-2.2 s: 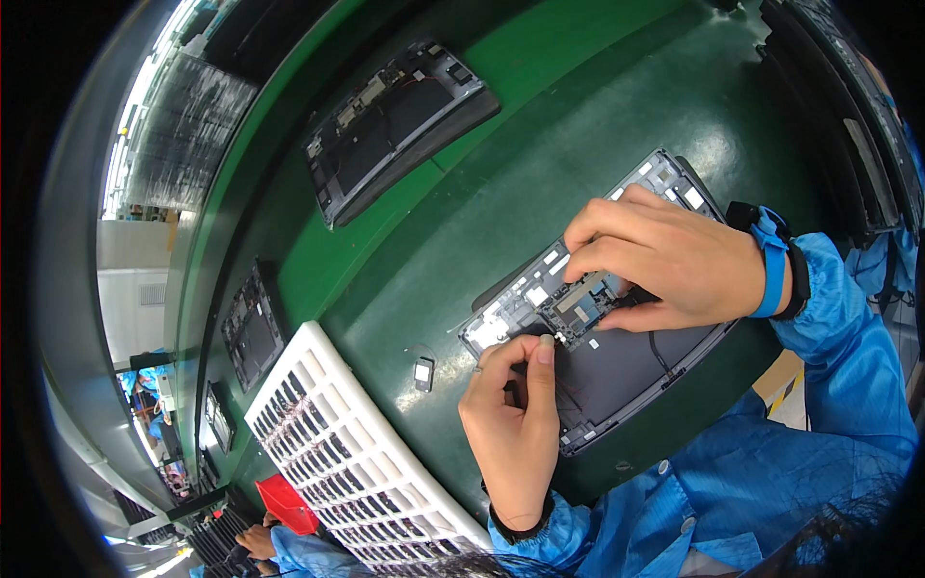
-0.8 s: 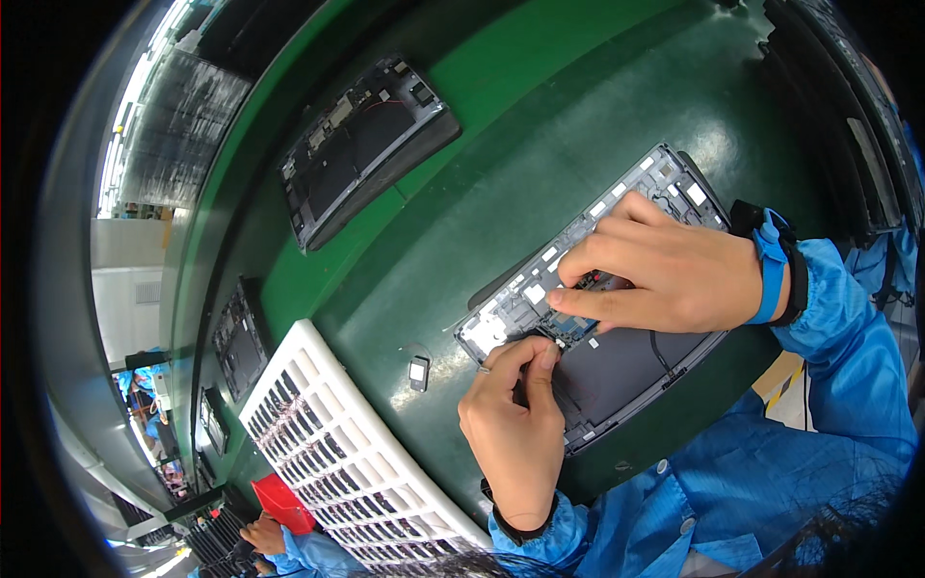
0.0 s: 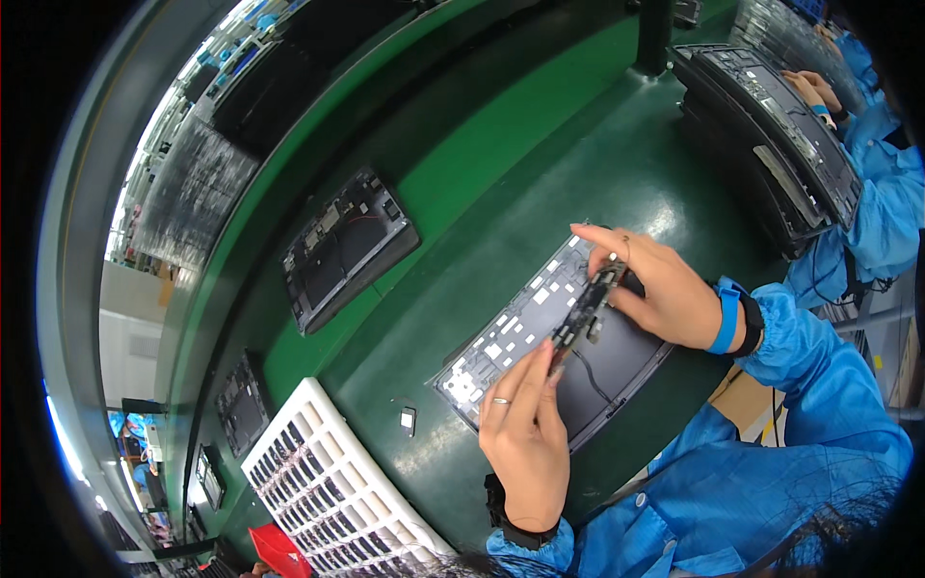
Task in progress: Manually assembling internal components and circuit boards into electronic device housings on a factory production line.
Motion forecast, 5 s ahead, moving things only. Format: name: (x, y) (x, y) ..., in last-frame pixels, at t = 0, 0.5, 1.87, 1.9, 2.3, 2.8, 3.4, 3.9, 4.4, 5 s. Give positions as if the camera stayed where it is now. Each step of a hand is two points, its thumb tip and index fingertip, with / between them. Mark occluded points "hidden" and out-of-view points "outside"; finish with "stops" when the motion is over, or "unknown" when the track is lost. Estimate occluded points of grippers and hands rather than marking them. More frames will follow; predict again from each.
gray tablet housing: (561, 335) (561, 335) (561, 335) (561, 335) (556, 335) (548, 344) (569, 330) (573, 328) (530, 336) (483, 257)
gray tablet housing: (344, 247) (344, 247) (344, 247) (344, 247) (344, 247) (344, 247) (344, 247) (344, 247) (344, 247) (308, 281)
circuit board: (585, 308) (537, 314) (549, 307) (548, 307) (544, 308) (539, 321) (551, 328) (558, 327) (524, 305) (467, 212)
circuit board: (324, 225) (324, 225) (324, 225) (324, 225) (324, 225) (324, 225) (324, 225) (324, 225) (324, 225) (296, 267)
left hand: (541, 373)/(541, 344) (500, 359)/(484, 342) (555, 385)/(542, 329) (556, 385)/(544, 329) (565, 373)/(554, 329) (604, 374)/(584, 331) (595, 379)/(575, 335) (600, 388)/(569, 330) (598, 349)/(541, 296) (287, 331)/(276, 352)
right hand: (602, 303)/(578, 226) (590, 281)/(547, 242) (568, 263)/(564, 254) (566, 264)/(563, 253) (576, 303)/(554, 265) (574, 294)/(559, 268) (629, 323)/(625, 287) (614, 284)/(604, 271) (627, 335)/(585, 294) (579, 262)/(535, 243)

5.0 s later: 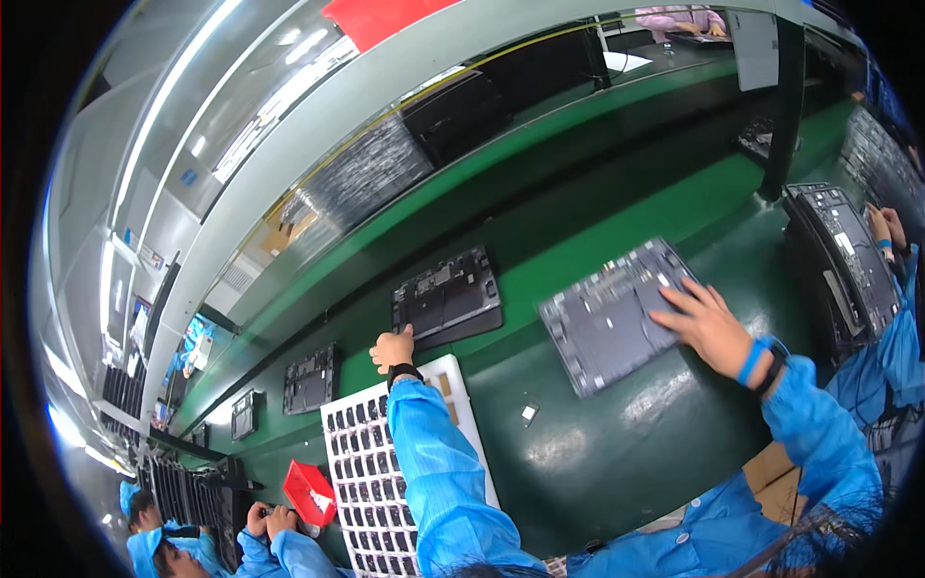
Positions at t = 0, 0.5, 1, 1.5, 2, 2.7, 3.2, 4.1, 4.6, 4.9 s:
gray tablet housing: (622, 315) (548, 248) (545, 265) stops
gray tablet housing: (445, 293) (391, 294) (668, 372) (660, 411) stops
circuit board: (622, 279) (540, 227) (536, 248) stops
circuit board: (438, 277) (376, 263) (661, 339) (640, 377) (640, 377) (640, 377) (640, 377) (654, 372) stops
small wired speaker module: (529, 413) (529, 413) (529, 413) (525, 392) (611, 388) (634, 403) (637, 405) (611, 399) (593, 402) (595, 402)
left hand: (408, 327)/(388, 341) (351, 342)/(341, 330) (548, 410)/(518, 396) (538, 388)/(527, 383) (627, 391)/(601, 368) (657, 389)/(652, 378) (649, 385)/(643, 377) (633, 377)/(629, 374) (612, 379)/(610, 382) (608, 377)/(607, 383)
right hand: (683, 340)/(657, 317) (596, 258)/(578, 232) (716, 335)/(704, 314) (695, 357)/(700, 313) (642, 366)/(630, 361) (659, 368)/(649, 378) (668, 364)/(663, 357) (682, 341)/(679, 319) (684, 335)/(685, 332) (684, 328)/(684, 323)

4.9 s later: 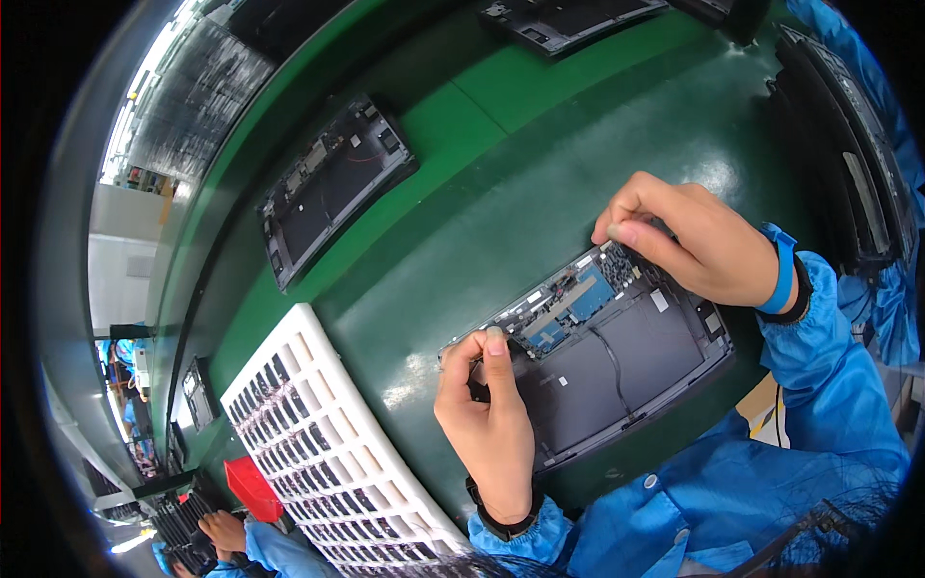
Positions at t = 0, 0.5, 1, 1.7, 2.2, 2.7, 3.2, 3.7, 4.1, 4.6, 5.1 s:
circuit board: (569, 303) (574, 295) (589, 291) (605, 267) (608, 271) (612, 263) (613, 255) (612, 253) (608, 253) (600, 257) (595, 259)
small wired speaker module: (478, 381) (484, 378) (493, 369) (501, 356) (510, 349) (527, 345) (530, 338) (532, 332) (528, 330) stops
left hand: (493, 338)/(496, 342) (498, 332)/(503, 342) (506, 325)/(512, 337) (516, 315)/(519, 325) (520, 307)/(521, 318) (547, 305)/(544, 319) (549, 297)/(545, 311) (549, 291)/(546, 304) (544, 291)/(542, 303) (539, 292)/(537, 301) (537, 297)/(534, 300)
right hand: (621, 249)/(621, 239) (612, 293)/(590, 239) (624, 275)/(627, 256) (646, 212)/(636, 193) (648, 246)/(641, 228) (638, 229)/(633, 221) (639, 224)/(634, 215) (637, 220)/(631, 210) (635, 222)/(629, 212) (628, 227)/(623, 218) (623, 228)/(620, 219)

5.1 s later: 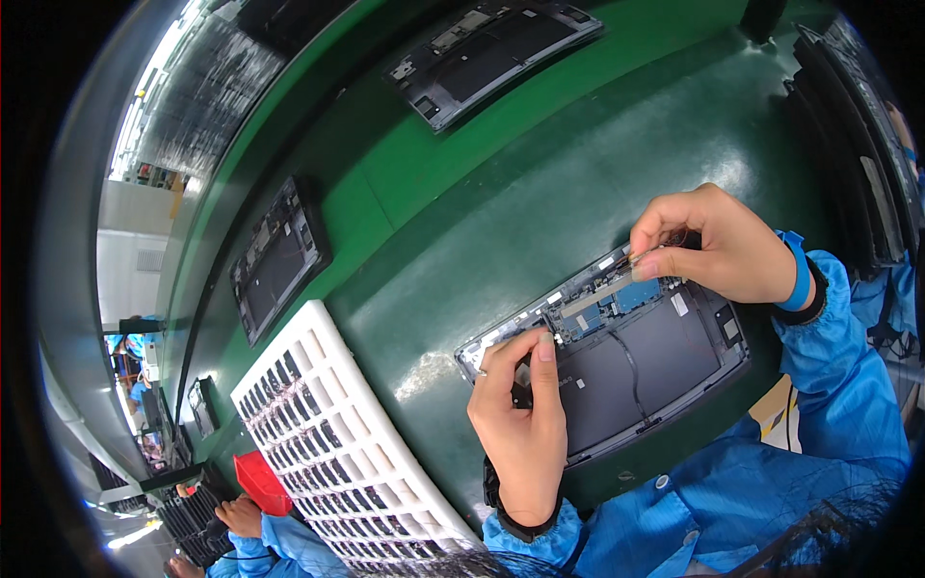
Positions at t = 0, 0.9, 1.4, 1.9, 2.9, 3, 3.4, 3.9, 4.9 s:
circuit board: (608, 299) (607, 297) (609, 293) (617, 298) (652, 282) (642, 272) (617, 272) (616, 269) (639, 270)
small wired speaker module: (522, 383) hidden hidden hidden hidden hidden hidden (547, 353) (558, 356)
left hand: (539, 345)/(536, 344) (546, 345)/(547, 334) (551, 347)/(552, 336) (558, 352)/(558, 343) (608, 336)/(601, 315) (599, 326)/(586, 322) (574, 330)/(550, 312) (580, 338)/(548, 302) (588, 336)/(588, 290)
right hand: (642, 274)/(639, 260) (643, 263)/(641, 252) (649, 253)/(647, 245) (653, 256)/(652, 250) (692, 269)/(679, 189) (692, 269)/(668, 204) (670, 262)/(641, 218) (667, 257)/(638, 200) (675, 251)/(663, 229)

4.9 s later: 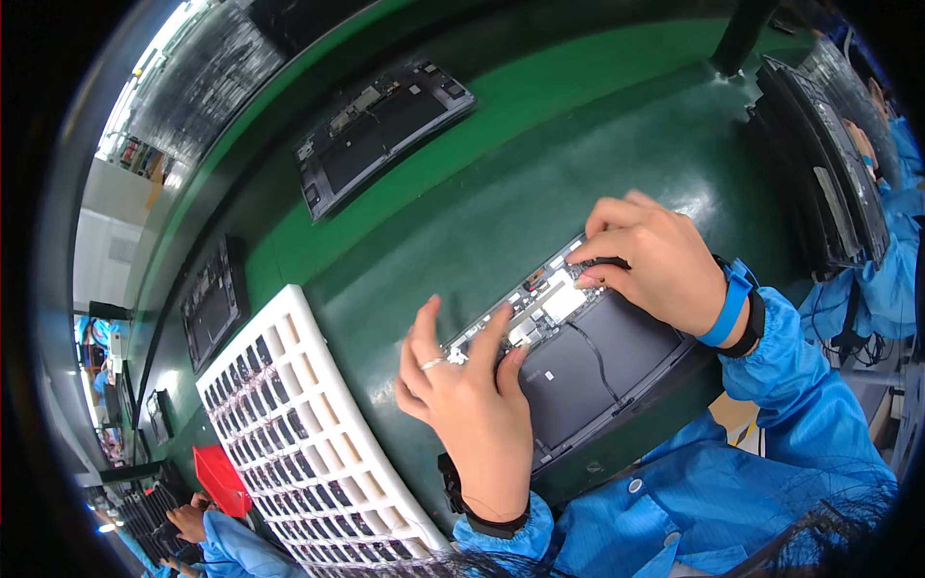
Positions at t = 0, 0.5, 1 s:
gray tablet housing: (572, 347) (568, 339) (555, 302)
left hand: (495, 362)/(494, 319) (553, 367)/(537, 322) (542, 364)/(529, 322)
right hand: (591, 282)/(581, 259) (571, 281)/(553, 256) (598, 286)/(583, 225)

